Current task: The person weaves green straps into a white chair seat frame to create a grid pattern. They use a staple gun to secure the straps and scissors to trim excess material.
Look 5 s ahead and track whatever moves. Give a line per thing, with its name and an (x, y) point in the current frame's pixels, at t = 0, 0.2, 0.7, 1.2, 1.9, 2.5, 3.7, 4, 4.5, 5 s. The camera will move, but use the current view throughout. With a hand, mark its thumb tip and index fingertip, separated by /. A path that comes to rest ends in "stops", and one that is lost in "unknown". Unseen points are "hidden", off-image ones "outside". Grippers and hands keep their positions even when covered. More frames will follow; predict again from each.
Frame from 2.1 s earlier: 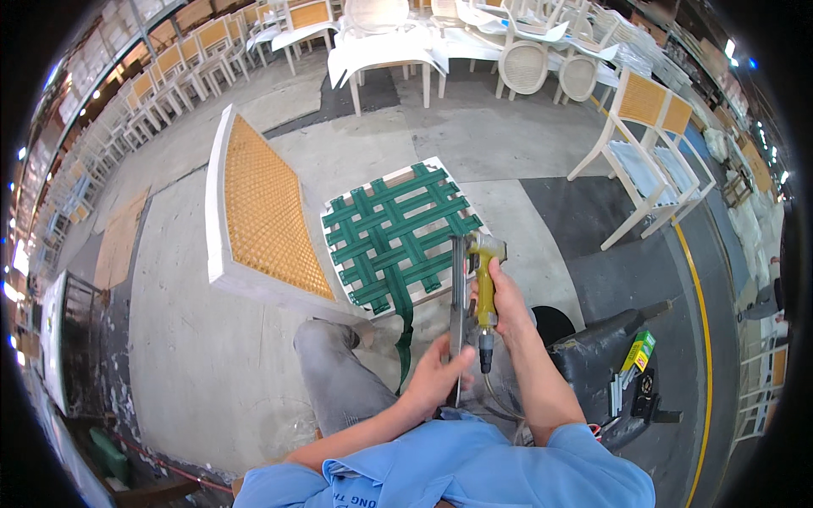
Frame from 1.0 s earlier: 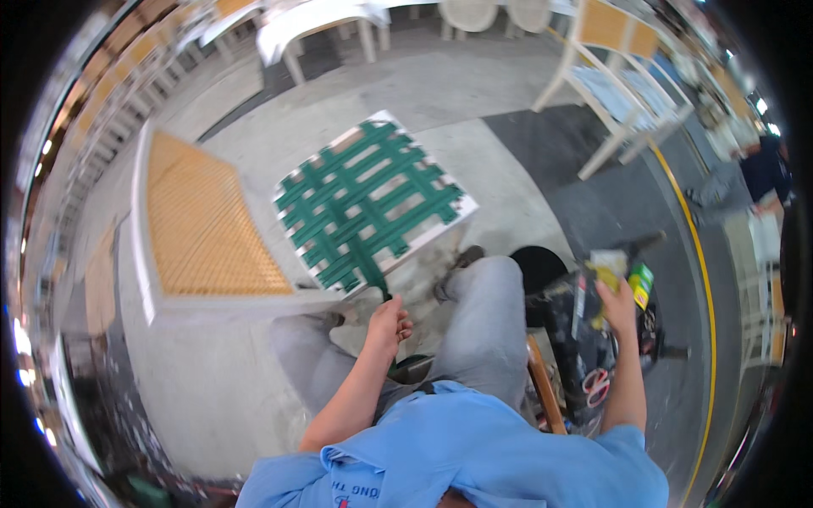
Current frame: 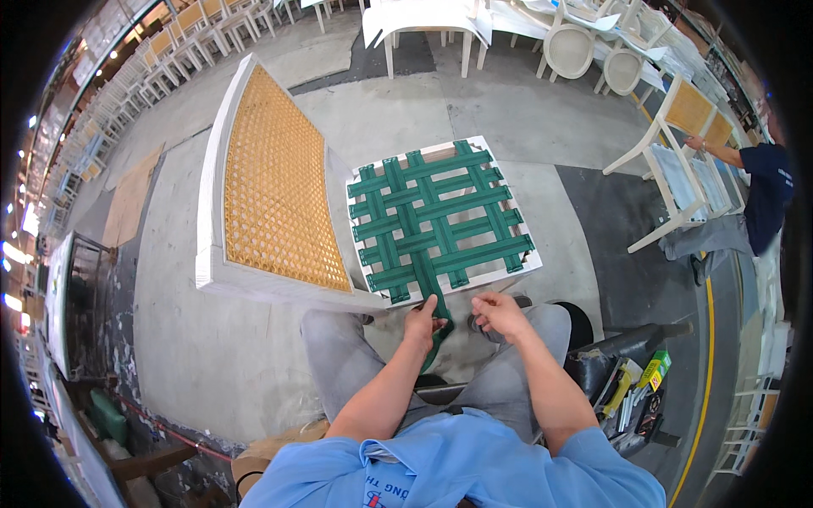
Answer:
yellow pneumatic staple gun: (619, 387) (619, 387) (619, 387) (619, 387) (619, 387) (619, 387) (619, 387) (615, 404) (620, 363) (467, 305)
long green webbing strap: (436, 307) (446, 332) (427, 319) (433, 295) (426, 295) (420, 329) (414, 296) (422, 297) (431, 290) (439, 288)
left hand: (435, 297)/(438, 300) (448, 336)/(449, 341) (436, 324)/(434, 331) (430, 291)/(446, 302) (428, 295)/(442, 304) (410, 305)/(425, 301) (418, 272)/(421, 271) (416, 282)/(427, 279) (424, 277)/(428, 278) (430, 277)/(436, 274)
right hand: (474, 297)/(471, 300) (450, 302)/(448, 315) (434, 328)/(439, 326) (443, 310)/(444, 309) (444, 277)/(429, 284) (438, 273)/(424, 278) (539, 321)/(537, 316) (611, 405)/(617, 411) (606, 358)/(614, 347) (442, 296)/(450, 301)

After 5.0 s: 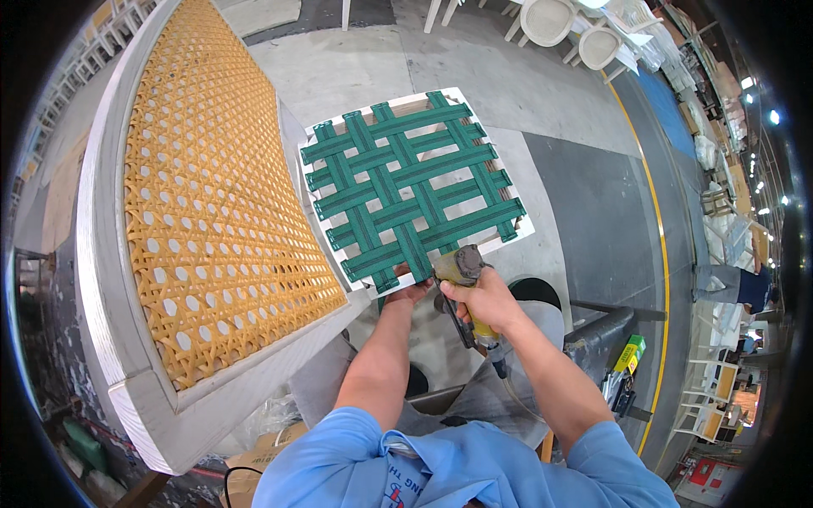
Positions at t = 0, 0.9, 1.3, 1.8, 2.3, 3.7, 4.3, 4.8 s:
yellow pneumatic staple gun: (470, 295) (452, 302) (516, 309) (485, 301) (464, 293) (606, 380) (612, 359) (612, 359)
red-handled scissors: hidden hidden hidden hidden hidden hidden (585, 418) (622, 340)
long green webbing strap: (419, 267) (416, 259) (426, 282) (408, 290) (412, 291) (402, 282) (381, 316) (393, 315)
left hand: (407, 255)/(414, 251) (403, 250)/(413, 248) (416, 298)/(411, 297) (405, 249)/(413, 253) (406, 237)/(415, 248) (419, 281)/(398, 249) (401, 299)/(380, 276) (383, 282)/(388, 291)
right hand: (443, 287)/(450, 290) (426, 296)/(436, 298) (489, 292)/(489, 293) (459, 287)/(462, 285) (440, 282)/(446, 283) (614, 352)/(604, 352) (578, 419)/(591, 420) (607, 362)/(622, 332)

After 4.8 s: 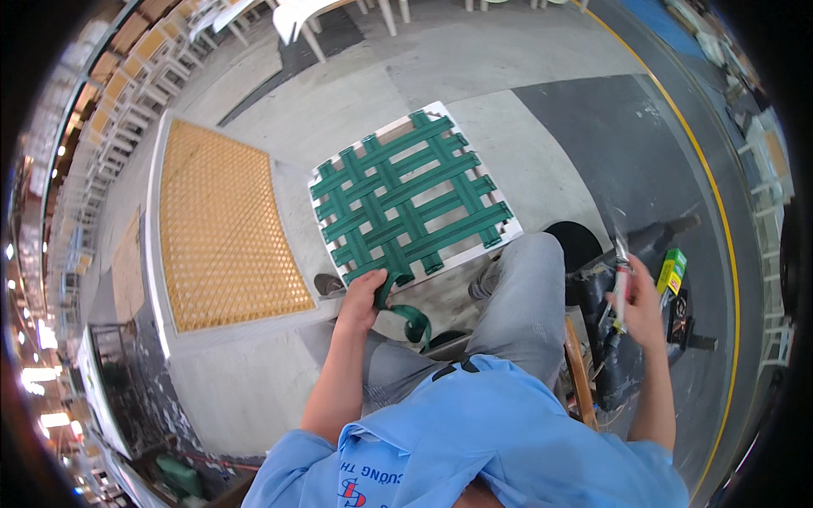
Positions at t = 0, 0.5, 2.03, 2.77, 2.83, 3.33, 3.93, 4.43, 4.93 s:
red-handled scissors: (621, 273) (441, 274) (639, 364) stops
long green webbing strap: (394, 295) (388, 292) (424, 292) (436, 282) (431, 271) (423, 267) (418, 232) (423, 290) (424, 289)
white chair with cane back and green webbed seat: (330, 229) (330, 229) (330, 229) (371, 228) (372, 215) (333, 229) stops
left hand: (378, 271)/(387, 277) (380, 268)/(387, 271) (416, 280)/(424, 272) (425, 246)/(438, 242) (410, 235)/(425, 234) (417, 248)/(424, 240) (385, 194)/(389, 176) (387, 271)/(395, 259) (407, 231)/(419, 232)
right hand: (609, 300)/(622, 264) (453, 283)/(438, 264) (574, 248)/(579, 237) (503, 243)/(504, 234) (479, 235)/(484, 224) (420, 233)/(421, 233) (444, 293)/(434, 264) (468, 303)/(451, 261) (463, 340)/(457, 312)

